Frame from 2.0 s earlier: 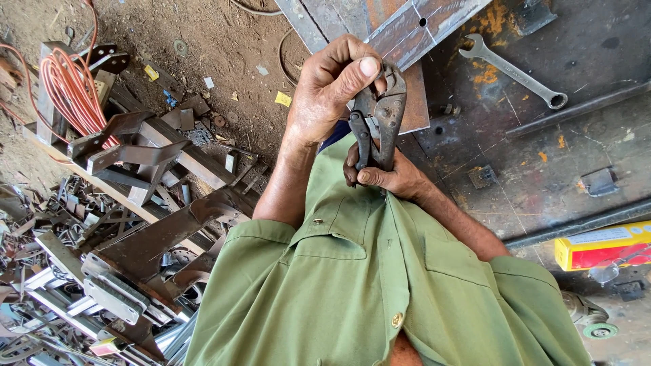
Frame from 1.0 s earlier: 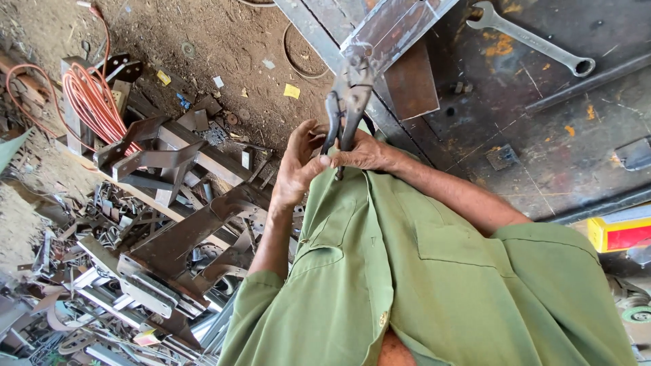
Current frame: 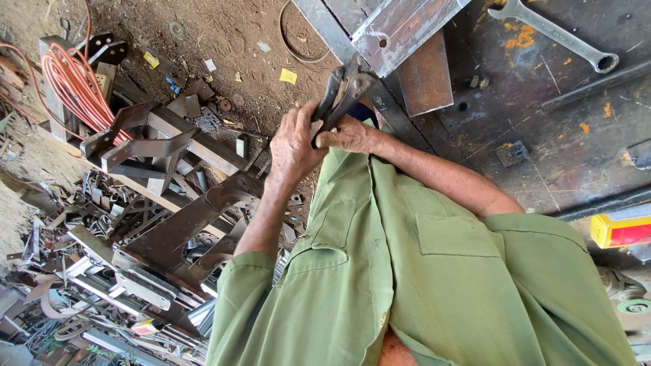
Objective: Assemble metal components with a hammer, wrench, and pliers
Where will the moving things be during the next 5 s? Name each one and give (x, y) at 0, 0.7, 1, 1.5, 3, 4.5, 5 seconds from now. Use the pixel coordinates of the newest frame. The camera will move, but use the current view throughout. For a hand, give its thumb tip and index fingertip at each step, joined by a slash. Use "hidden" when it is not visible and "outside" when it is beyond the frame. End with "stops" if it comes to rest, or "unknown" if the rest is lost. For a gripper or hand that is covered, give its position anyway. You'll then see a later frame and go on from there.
locking pliers: (342, 98) (351, 84) (357, 77) (357, 82) (375, 75) (366, 73) (365, 68)
hex bolt: (479, 82) (480, 86) (496, 86) outside outside outside outside
left hand: (319, 144)/(315, 101) (338, 101)/(330, 79) (352, 86)/(348, 56) (358, 86)/(350, 63) (359, 94)/(362, 52) (351, 88)/(353, 22) (349, 80)/(357, 17)
right hand: (308, 144)/(299, 127) (479, 96)/(483, 77) (497, 86)/(498, 78) outside outside outside outside

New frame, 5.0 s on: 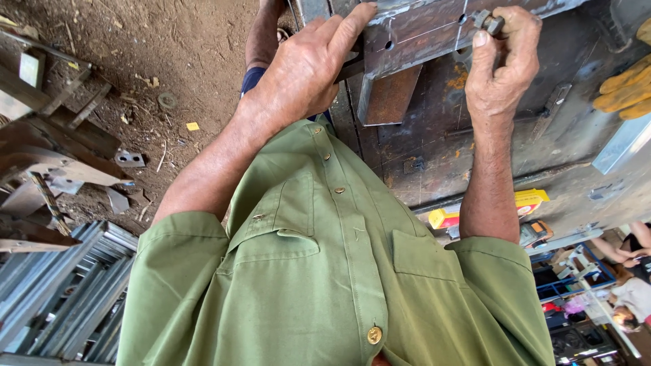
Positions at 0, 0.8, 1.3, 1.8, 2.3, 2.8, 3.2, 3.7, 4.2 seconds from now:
locking pliers: (351, 66) (349, 81) (345, 81) (346, 83) (351, 79) (353, 78) (355, 76) (354, 77) (345, 70)
hex bolt: (489, 22) (486, 43) (490, 46) (469, 41) (469, 38) (469, 36) stops
left hand: (320, 68)/(367, 5) (316, 93)/(361, 28) (322, 89)/(356, 30) (322, 86)/(360, 31) (320, 80)/(363, 27) (329, 73)/(364, 27) (330, 72)/(366, 26) (329, 76)/(366, 29) (322, 78)/(336, 51)
right hand: (485, 36)/(494, 20) (483, 50)/(487, 40) (483, 56)/(492, 43) (465, 47)/(476, 27) (452, 32)/(486, 50) (453, 44)/(487, 46) (453, 43)/(479, 30) (458, 35)/(487, 46) (457, 38)/(481, 36)

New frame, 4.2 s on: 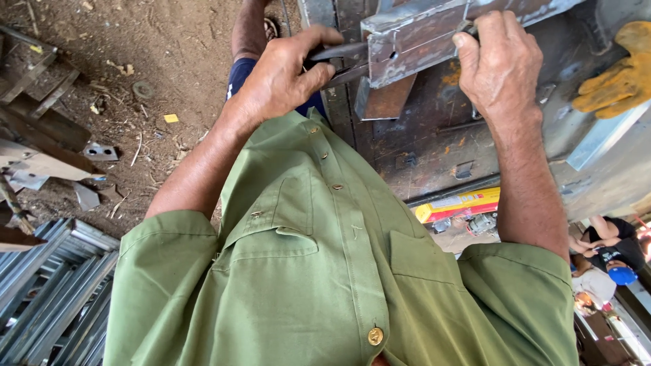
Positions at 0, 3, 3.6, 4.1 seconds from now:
locking pliers: (348, 62) (355, 66) (348, 80) (354, 72)
hex bolt: (468, 29) hidden (458, 10) hidden
left hand: (324, 69)/(339, 42) (362, 60)/(363, 45) (362, 61)/(362, 49) (350, 96)/(344, 68)
right hand: (457, 34)/(480, 33) (428, 17)/(455, 4) (471, 91)/(488, 100) unknown

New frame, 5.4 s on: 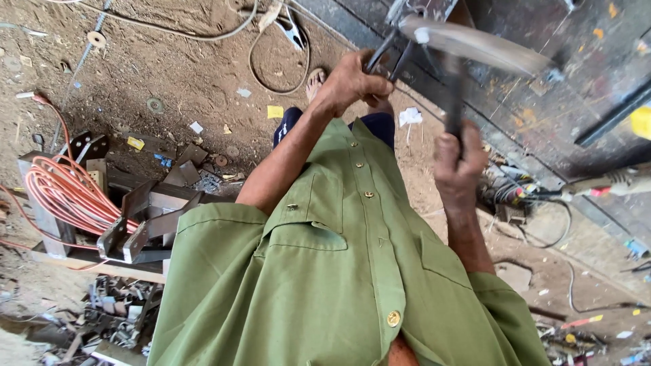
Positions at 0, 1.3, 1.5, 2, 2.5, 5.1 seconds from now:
locking pliers: (394, 53) (392, 52) (392, 51) (392, 48) (396, 45) (390, 35)
metal chipping hammer: (455, 86) (442, 88) (489, 132) (436, 88) (545, 69) (517, 81)
left hand: (388, 90)/(386, 68) (395, 94)/(386, 57) (393, 82)/(395, 66) (394, 86)/(398, 83) (396, 92)/(401, 87) (411, 49)/(413, 53)
right hand: (445, 140)/(443, 134) (449, 139)/(448, 134) (469, 165)/(464, 153) (442, 134)/(444, 130) (529, 112)/(502, 109) outside

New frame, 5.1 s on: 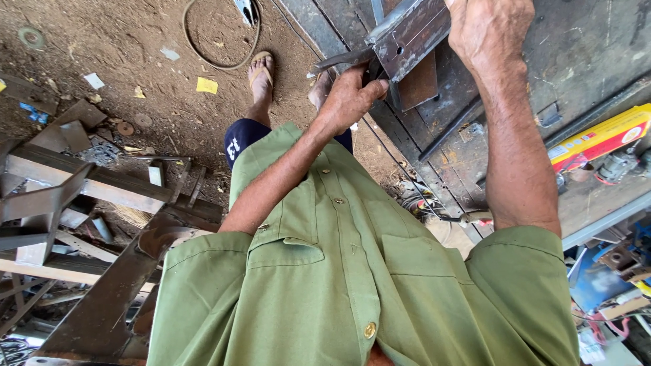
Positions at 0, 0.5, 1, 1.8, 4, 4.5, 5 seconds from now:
locking pliers: (364, 62) (366, 62) (366, 69) (345, 66) (495, 129) stops
steel combination wrench: hidden hidden hidden hidden hidden (513, 26) (510, 2)
left hand: (383, 84)/(382, 87) (384, 82)/(380, 93) (372, 115)/(365, 105) (351, 92)/(338, 99) (372, 105)/(378, 91) (368, 102)/(373, 78) (400, 79)/(404, 70)

